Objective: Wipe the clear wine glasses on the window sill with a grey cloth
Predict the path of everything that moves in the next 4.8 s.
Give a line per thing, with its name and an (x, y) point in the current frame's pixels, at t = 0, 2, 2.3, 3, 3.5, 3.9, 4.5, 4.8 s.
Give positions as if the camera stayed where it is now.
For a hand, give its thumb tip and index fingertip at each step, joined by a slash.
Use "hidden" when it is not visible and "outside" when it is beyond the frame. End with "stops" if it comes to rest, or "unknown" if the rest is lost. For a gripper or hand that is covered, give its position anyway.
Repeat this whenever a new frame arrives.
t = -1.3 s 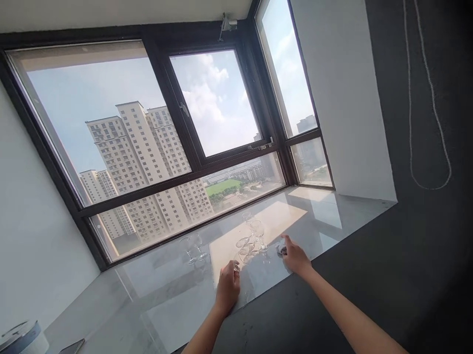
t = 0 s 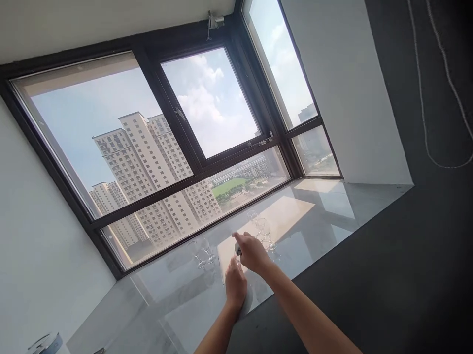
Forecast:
grey cloth: (239, 250) (236, 253) (240, 258) (240, 248) (258, 243) (258, 249) (262, 241) (262, 242)
clear wine glass: (239, 256) hidden (245, 227) stops
clear wine glass: (208, 252) (208, 252) (210, 248) (219, 237) (242, 249) (248, 246) (241, 241) (240, 235)
right hand: (247, 253)/(234, 239) (242, 263)/(233, 228) (236, 263)/(237, 237) (245, 256)/(236, 234) (264, 249)/(256, 229) (259, 254)/(253, 232) (262, 244)/(262, 225) (261, 244)/(262, 225)

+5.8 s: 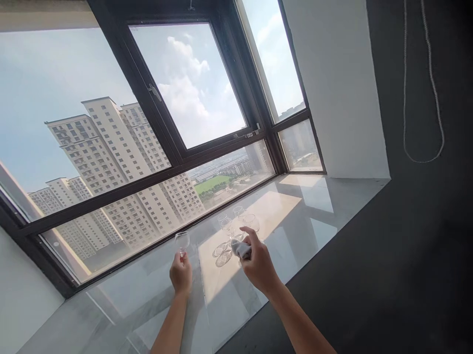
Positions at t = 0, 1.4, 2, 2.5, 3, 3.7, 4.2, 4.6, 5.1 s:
grey cloth: (242, 249) (240, 250) (244, 248) (254, 239) (278, 234) (276, 236) stops
clear wine glass: (182, 245) (222, 252) (232, 264) (236, 262) (236, 252) (235, 245) stops
left hand: (186, 255)/(187, 252) (228, 256)/(230, 254) (236, 261)/(237, 261) (238, 265)/(237, 270) (239, 266)/(242, 268) (248, 273)/(249, 256) (245, 271)/(246, 257) (245, 273)/(246, 256) (246, 275)/(245, 257)
right hand: (246, 256)/(239, 232) (239, 256)/(236, 235) (249, 255)/(241, 233) (256, 244)/(253, 226) (275, 237)/(279, 225) (273, 240)/(277, 229) stops

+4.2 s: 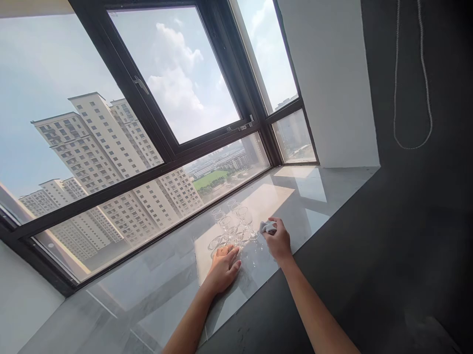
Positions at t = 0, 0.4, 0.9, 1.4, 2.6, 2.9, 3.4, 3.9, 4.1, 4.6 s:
clear wine glass: (225, 237) (224, 236) (221, 239) (204, 240) (165, 253) stops
clear wine glass: (232, 226) (232, 226) (232, 226) (232, 226) (232, 226) (228, 227) (185, 256) (171, 260) (168, 262) (167, 264)
left hand: (238, 262)/(239, 248) (239, 263)/(239, 247) (239, 265)/(239, 248) (221, 263)/(222, 254) (211, 259)/(206, 256) (236, 250)/(234, 236) (200, 275)/(200, 264) (189, 270)/(185, 266) (185, 271)/(179, 268) (208, 274)/(204, 267)

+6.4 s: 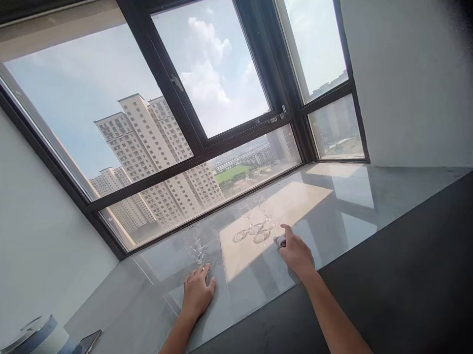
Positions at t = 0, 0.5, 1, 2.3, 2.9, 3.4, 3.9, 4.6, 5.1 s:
clear wine glass: (261, 206) (261, 206) (261, 206) (261, 206) (261, 206) (261, 206) (261, 206) (262, 217) (227, 245)
clear wine glass: (246, 213) (246, 213) (247, 218) (209, 234) stops
clear wine glass: (265, 212) (265, 212) (265, 212) (265, 212) (261, 222) (213, 244) stops
left hand: (211, 277)/(208, 265) (207, 280)/(201, 271) (261, 238)/(256, 228) (249, 247)/(245, 238) (278, 243)/(274, 233) (233, 253)/(224, 248) (251, 259)/(242, 247) (275, 227)/(270, 219) (242, 265)/(239, 254)

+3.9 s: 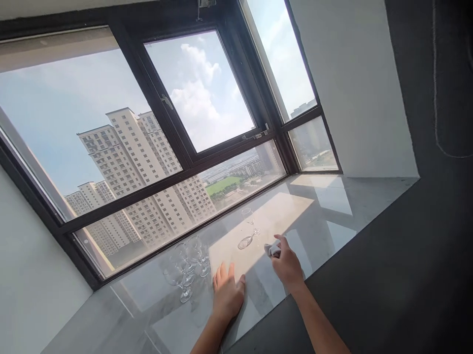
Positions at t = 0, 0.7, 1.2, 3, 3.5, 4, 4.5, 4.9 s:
grey cloth: (273, 250) (270, 253) (268, 261) (245, 263) (261, 263) (273, 260) (275, 250) (263, 257)
clear wine glass: (249, 219) (248, 231) (214, 261) (239, 264) (254, 269) (260, 266) (258, 265) (246, 256)
left hand: (241, 275)/(232, 263) (264, 239)/(259, 232) (232, 283)/(229, 271) (234, 265)/(239, 257) (245, 272)/(249, 270) (247, 270)/(250, 264) (253, 273)/(256, 279) (248, 267)/(252, 276)
right hand: (277, 255)/(274, 237) (280, 264)/(269, 242) (270, 255)/(268, 248) (253, 267)/(248, 235) (271, 266)/(259, 240) (278, 267)/(268, 246) (275, 253)/(278, 237) (262, 258)/(267, 242)

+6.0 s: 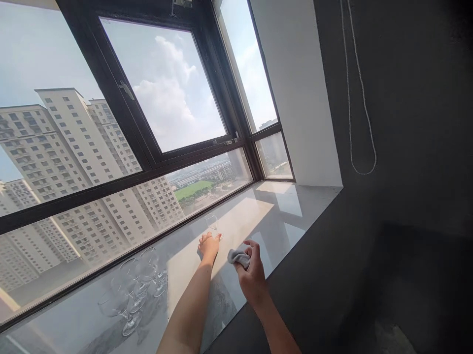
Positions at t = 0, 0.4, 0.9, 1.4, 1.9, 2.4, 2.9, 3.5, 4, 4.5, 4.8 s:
grey cloth: (239, 258) (241, 258) (240, 261) (224, 272) (229, 265) (236, 264) (239, 267) (250, 252) (250, 252) (250, 255) (248, 258)
clear wine glass: (118, 307) (118, 307) (116, 311) (185, 277) (221, 280) (220, 267) (227, 277) (212, 251) (215, 236) stops
left hand: (219, 234)/(214, 234) (199, 266)/(199, 256) (136, 303)/(95, 318) (178, 293)/(178, 276) (208, 279)/(215, 278) (210, 277)/(214, 267) (213, 282)/(220, 277) (220, 272)/(223, 274) (226, 242)/(221, 238) (214, 240)/(214, 240) (173, 271)/(172, 267)
right hand: (238, 258)/(243, 244) (238, 259)/(244, 245) (236, 262)/(242, 247) (227, 276)/(225, 257) (235, 269)/(229, 249) (231, 268)/(235, 250) (246, 272)/(235, 252) (245, 252)/(254, 240) (245, 252)/(254, 241) (245, 254)/(253, 243) (242, 257)/(251, 246)

